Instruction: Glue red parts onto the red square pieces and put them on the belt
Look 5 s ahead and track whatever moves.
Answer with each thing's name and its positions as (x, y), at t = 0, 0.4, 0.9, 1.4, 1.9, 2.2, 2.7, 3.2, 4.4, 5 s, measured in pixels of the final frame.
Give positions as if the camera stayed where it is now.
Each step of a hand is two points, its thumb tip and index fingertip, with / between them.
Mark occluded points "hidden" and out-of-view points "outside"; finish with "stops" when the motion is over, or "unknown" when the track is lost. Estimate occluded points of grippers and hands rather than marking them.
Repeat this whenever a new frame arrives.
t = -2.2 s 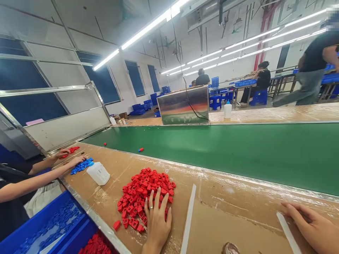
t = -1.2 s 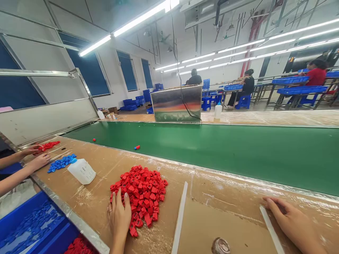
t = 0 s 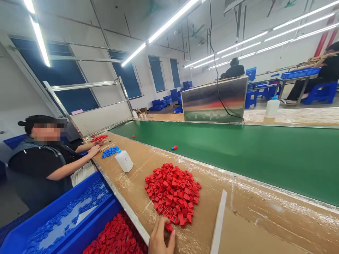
small red square piece: (169, 227) (223, 200) (227, 182) (230, 188) (236, 191) (239, 203) (275, 227) (257, 212) (225, 190) (231, 194)
red part with blue end: (174, 148) (174, 148) (174, 148) (174, 148) (174, 148) (174, 148) (174, 148) (174, 148) (183, 140) (278, 224)
left hand: (172, 230)/(172, 225) (227, 207)/(225, 197) (226, 178)/(230, 180) (229, 185)/(231, 185) (234, 189)/(230, 188) (235, 191)/(229, 191) (268, 235)/(288, 224) (264, 220)/(266, 211) (226, 189)/(228, 191) (234, 200)/(235, 195)

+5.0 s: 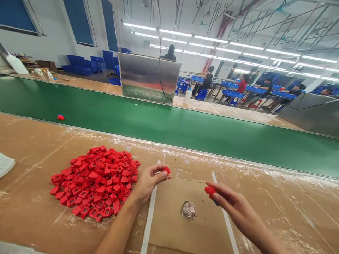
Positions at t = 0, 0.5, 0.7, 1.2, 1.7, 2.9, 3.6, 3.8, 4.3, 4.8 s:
small red square piece: (167, 171) (188, 252) (188, 250) (188, 250) (186, 246) (186, 248) (189, 245) (190, 242) (189, 250) outside
red part with blue end: (211, 191) (219, 222) (216, 225) (212, 231) (209, 230) (198, 250) outside (203, 253) outside outside
left hand: (169, 176)/(169, 170) outside/(188, 242) outside/(188, 240) outside/(188, 239) outside/(186, 240) (188, 253)/(188, 238) outside/(188, 231) outside/(191, 238) outside outside
right hand: (213, 193)/(206, 184) (209, 217)/(204, 207) (208, 218)/(202, 207) (206, 218)/(200, 208) (207, 219)/(202, 208) outside/(191, 239) outside/(197, 251) outside outside/(191, 241) outside/(193, 250)

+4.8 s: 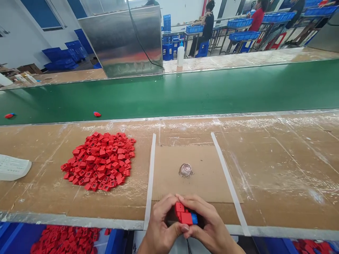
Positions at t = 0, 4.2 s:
red part with blue end: (97, 114) (166, 142)
left hand: (190, 226)/(186, 214) (143, 208)/(151, 190)
right hand: (185, 237)/(179, 201) (183, 140)/(185, 141)

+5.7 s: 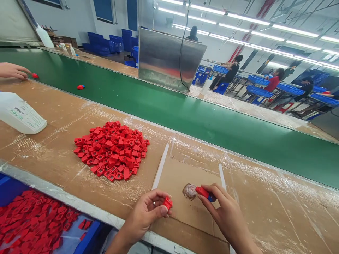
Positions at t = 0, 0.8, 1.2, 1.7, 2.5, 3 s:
small red square piece: (168, 203) (171, 208) (173, 212) (173, 213) (175, 218) (173, 211)
red part with blue end: (204, 193) (208, 192) (185, 212) (184, 214) (184, 226) (180, 223)
left hand: (168, 208)/(169, 199) (173, 217)/(172, 203) (175, 223)/(177, 208) (175, 222)/(178, 207) (176, 229)/(181, 211) (181, 228)/(177, 221)
right hand: (201, 194)/(200, 190) (205, 195)/(203, 188) (183, 217)/(182, 206) (180, 218)/(178, 209) (181, 227)/(180, 222) (175, 227)/(175, 214)

